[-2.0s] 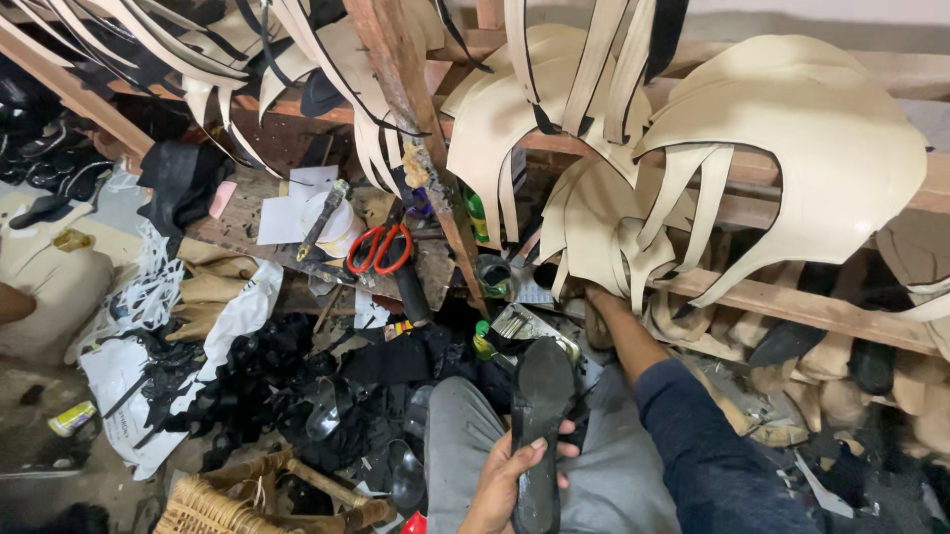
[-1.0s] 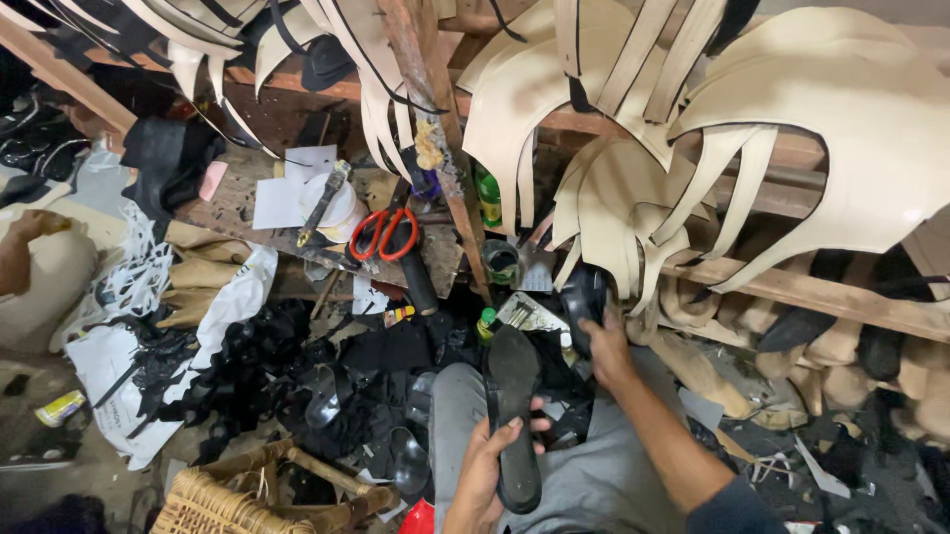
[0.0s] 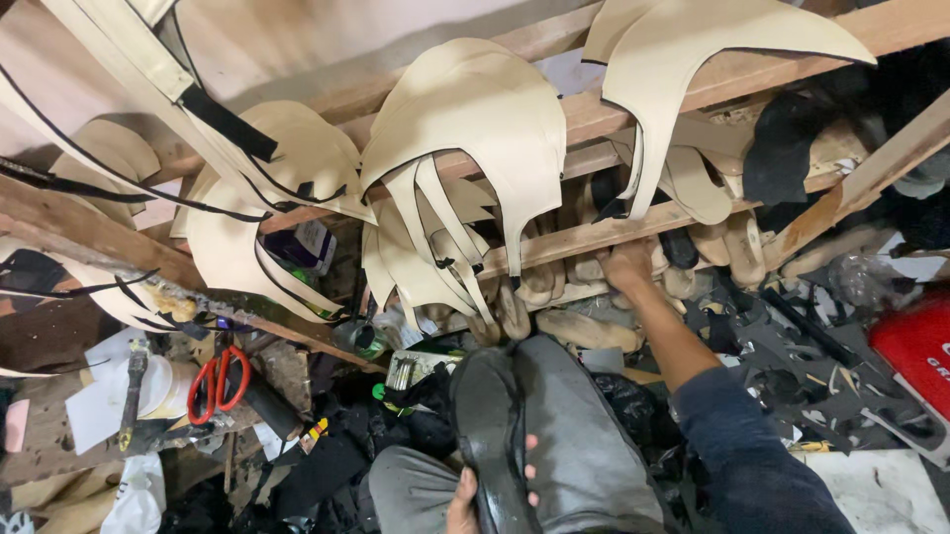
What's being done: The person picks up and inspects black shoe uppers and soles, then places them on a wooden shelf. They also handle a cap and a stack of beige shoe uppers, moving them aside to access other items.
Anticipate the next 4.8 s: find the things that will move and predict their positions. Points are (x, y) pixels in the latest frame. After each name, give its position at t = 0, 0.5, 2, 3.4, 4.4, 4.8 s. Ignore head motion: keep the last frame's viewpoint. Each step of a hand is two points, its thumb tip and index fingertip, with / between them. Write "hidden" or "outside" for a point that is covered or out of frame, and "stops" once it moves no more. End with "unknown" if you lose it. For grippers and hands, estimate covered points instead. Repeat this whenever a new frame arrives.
black pointed shoe sole: hidden hidden (642, 381) outside hidden hidden
black pointed shoe sole: (493, 438) (542, 434) (443, 481) hidden hidden outside
left hand: (463, 468)/(508, 428) (493, 431)/(546, 422) (405, 520)/(463, 487) unknown
right hand: (600, 242)/(625, 210) (629, 410)/(590, 377) (652, 393)/(649, 417) unknown

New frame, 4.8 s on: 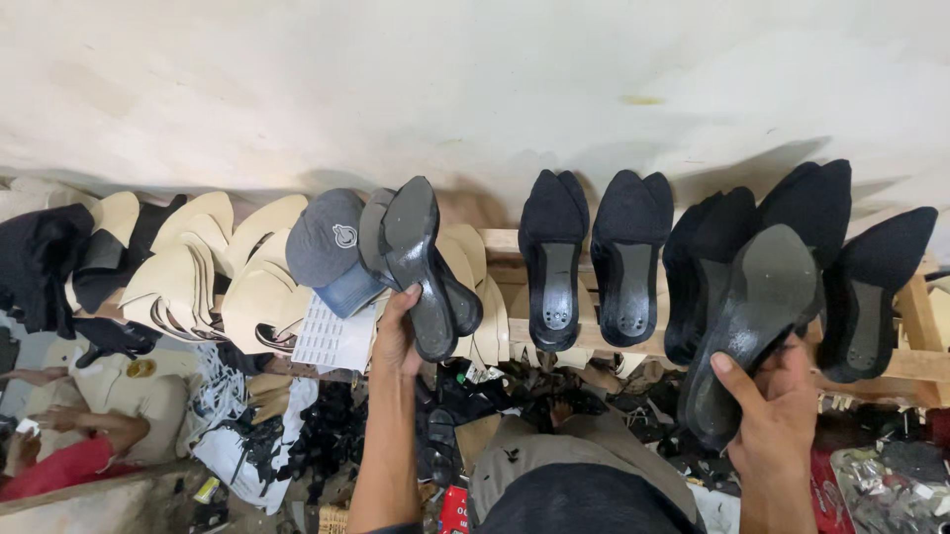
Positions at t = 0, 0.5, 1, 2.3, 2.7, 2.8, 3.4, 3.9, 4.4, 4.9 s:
black pointed shoe sole: (747, 334) (693, 315) (590, 324) (570, 281) (569, 299) (574, 301) (585, 327) (582, 311) (586, 300) (620, 269)
black pointed shoe sole: (419, 267) (480, 281) stops
left hand: (420, 293)/(428, 266) (470, 297)/(434, 273) (577, 287)/(595, 283) (572, 315)/(567, 320) (574, 311)/(553, 259) (580, 320)/(567, 270) (571, 318)/(569, 284) (564, 305)/(571, 281) (539, 293)/(594, 289) (573, 309)/(564, 266)
right hand: (718, 356)/(752, 318) (667, 351)/(693, 310) (619, 332)/(600, 318) (571, 349)/(578, 304) (582, 345)/(572, 321) (596, 335)/(581, 331) (592, 326)/(574, 320) (594, 364)/(568, 371) (619, 349)/(603, 332) (691, 319)/(619, 324)

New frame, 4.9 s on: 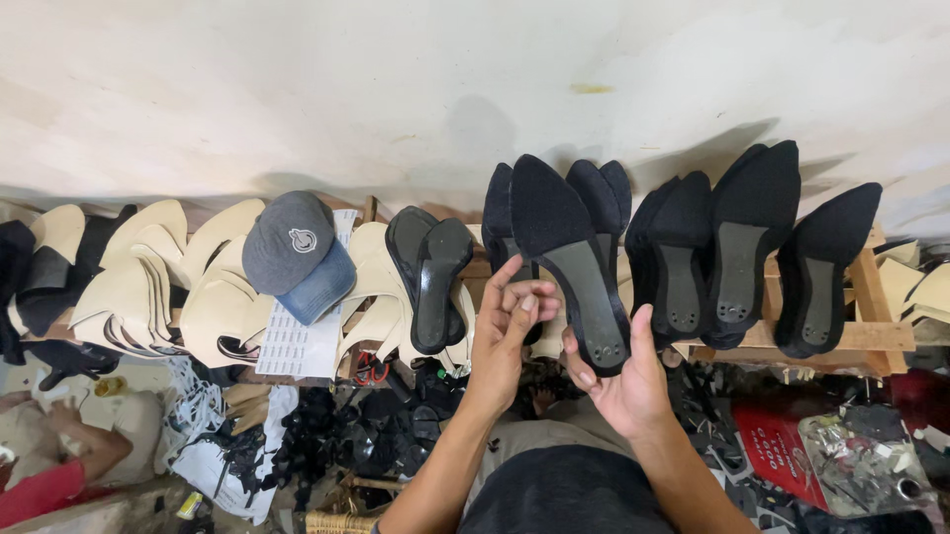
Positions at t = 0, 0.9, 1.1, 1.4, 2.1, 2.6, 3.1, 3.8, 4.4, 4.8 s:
black pointed shoe sole: (570, 261) (594, 236) (631, 235) (746, 248) (844, 262) (840, 267) (840, 267) (840, 267) (840, 267) hidden
black pointed shoe sole: (439, 283) (439, 276) (439, 272) (446, 276) (397, 276) (567, 287) (613, 247) (635, 234) (896, 255) (858, 263)
black pointed shoe sole: hidden hidden hidden hidden hidden (531, 217) (513, 260) (524, 268) (531, 273) (557, 267)
left hand: (533, 302)/(524, 259) (438, 294)/(391, 279) (446, 296)/(393, 277) (452, 293)/(400, 278) (402, 306)/(429, 268) (514, 290)/(520, 258) (495, 286)/(540, 255) (524, 307)/(539, 263) (519, 311)/(538, 266) (513, 279)/(564, 257)
right hand: (648, 305)/(579, 314) (654, 299)/(588, 299) (644, 314)/(635, 274) (737, 330)/(728, 290) (820, 317)/(857, 299) (530, 374)/(572, 298) (627, 344)/(611, 279) (674, 299)/(623, 281) (866, 296)/(888, 280) (791, 302)/(809, 283)

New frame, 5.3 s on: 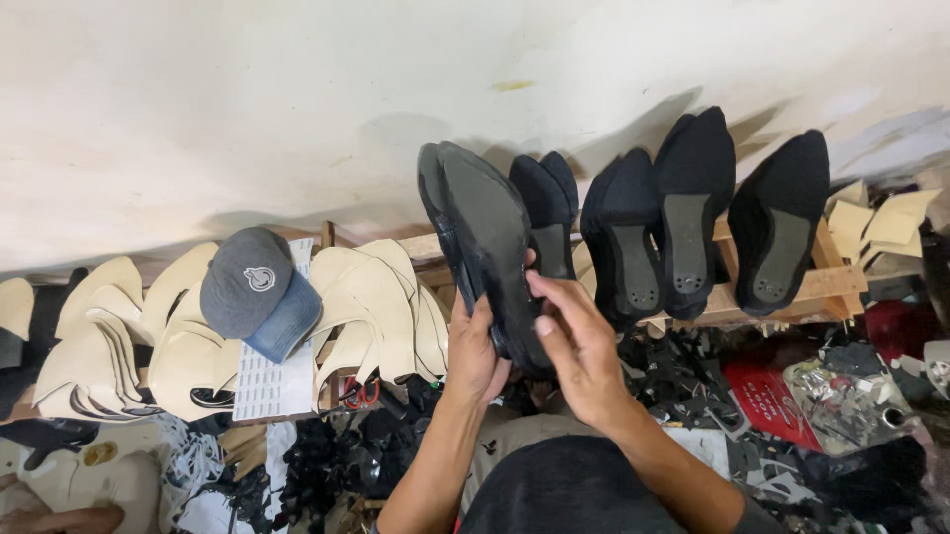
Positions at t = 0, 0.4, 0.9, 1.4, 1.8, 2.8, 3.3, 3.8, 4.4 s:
black pointed shoe sole: (494, 252) (517, 230) (659, 244) (766, 213) (794, 208) (791, 215) (791, 215) hidden hidden
black pointed shoe sole: hidden hidden (514, 255) (516, 262) (510, 265) (643, 263) (852, 190) (841, 187) (841, 187)
black pointed shoe sole: hidden hidden (463, 237) (469, 248) (471, 255) (509, 267) (514, 273) (519, 244) (790, 172)
left hand: (490, 290)/(500, 255) (527, 302)/(500, 255) (506, 290)/(517, 258) (468, 290)/(519, 272) (462, 289)/(511, 272) (467, 292)/(524, 274) (483, 296)/(517, 268) (544, 324)/(536, 262) (527, 301)/(526, 263)
right hand: (532, 323)/(538, 264) (533, 321)/(550, 266) (685, 267)/(653, 255) (755, 257)/(768, 226) (775, 245)/(818, 214) (655, 282)/(609, 259) (820, 225)/(820, 222) (730, 251)/(720, 229) (735, 265)/(783, 219)

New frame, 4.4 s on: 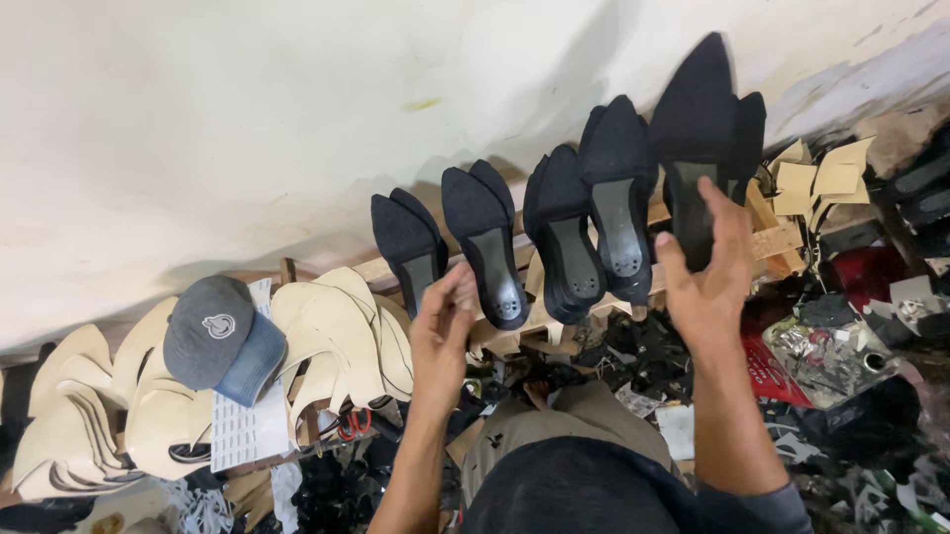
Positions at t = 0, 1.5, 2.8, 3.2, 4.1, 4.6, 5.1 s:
stack of black soles: (410, 245) (437, 264) (435, 283) stops
left hand: (472, 309)/(467, 272) (456, 280)/(434, 274) (463, 394)/(447, 365) (395, 504)/(369, 467) outside outside outside
right hand: (662, 244)/(695, 193) (697, 246)/(747, 182) (521, 270)/(516, 246) (382, 484)/(367, 443) (379, 527)/outside outside (288, 515)/(275, 528)

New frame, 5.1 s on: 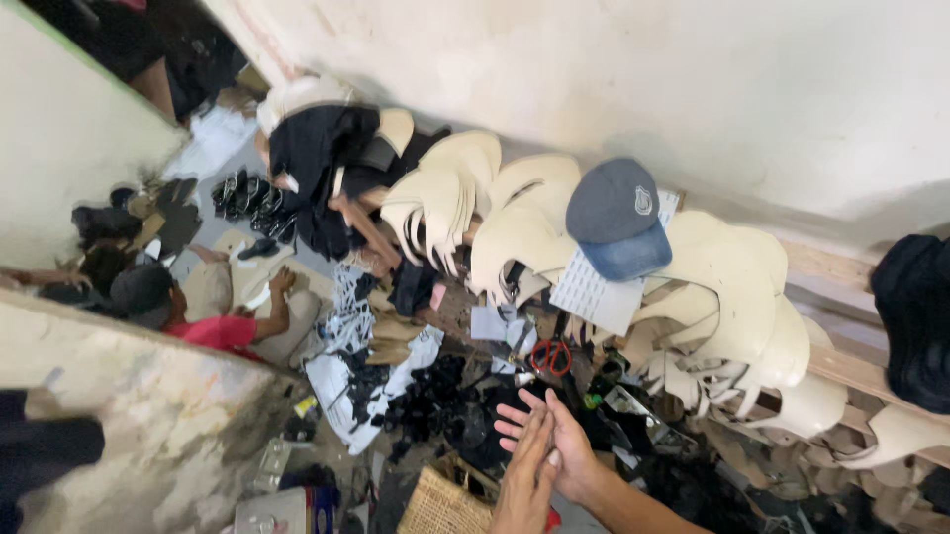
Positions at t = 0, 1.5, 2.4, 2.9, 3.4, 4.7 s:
gray and blue cap: (617, 218) (609, 202) (618, 301) (653, 302) (629, 290) (808, 432)
white printed label sheet: (600, 289) (600, 289) (600, 289) (600, 289) (600, 289) (627, 268)
left hand: (555, 456)/(550, 412) (578, 251)/(579, 234) (565, 257)/(597, 263) (631, 316)/(661, 306) (606, 232)/(632, 232) (738, 297)/(748, 238)
right hand: (551, 391)/(518, 391) (624, 218)/(631, 226) (664, 320)/(650, 304) (611, 352)/(676, 331) (592, 335)/(636, 322) (722, 415)/(794, 444)

